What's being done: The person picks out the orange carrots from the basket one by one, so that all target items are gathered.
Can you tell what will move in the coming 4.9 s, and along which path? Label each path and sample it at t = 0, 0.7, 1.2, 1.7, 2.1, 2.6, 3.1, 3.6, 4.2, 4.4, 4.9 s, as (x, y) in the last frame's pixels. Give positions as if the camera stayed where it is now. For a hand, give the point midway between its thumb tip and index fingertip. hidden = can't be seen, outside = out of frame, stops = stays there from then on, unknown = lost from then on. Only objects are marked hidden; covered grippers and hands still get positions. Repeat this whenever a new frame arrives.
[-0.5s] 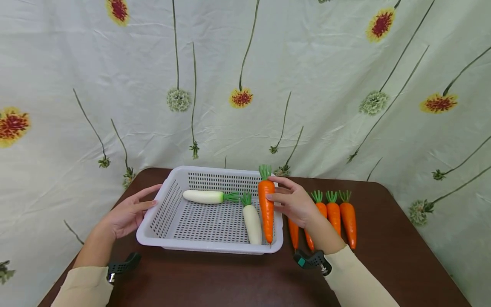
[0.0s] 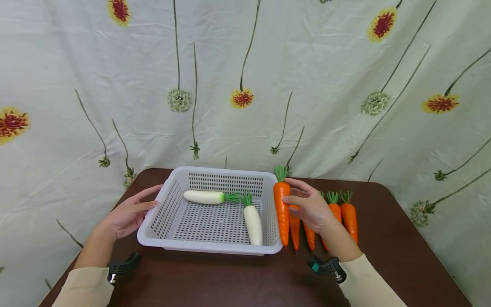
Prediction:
orange carrot with green top: (282, 209) (305, 217) (317, 219) (326, 219) (335, 220) (345, 221) (355, 222) (365, 223) stops
right hand: (273, 188) (296, 195) (308, 198) (317, 200) (325, 201) (337, 203) (348, 205) (357, 206) (355, 206) (352, 207) (350, 209)

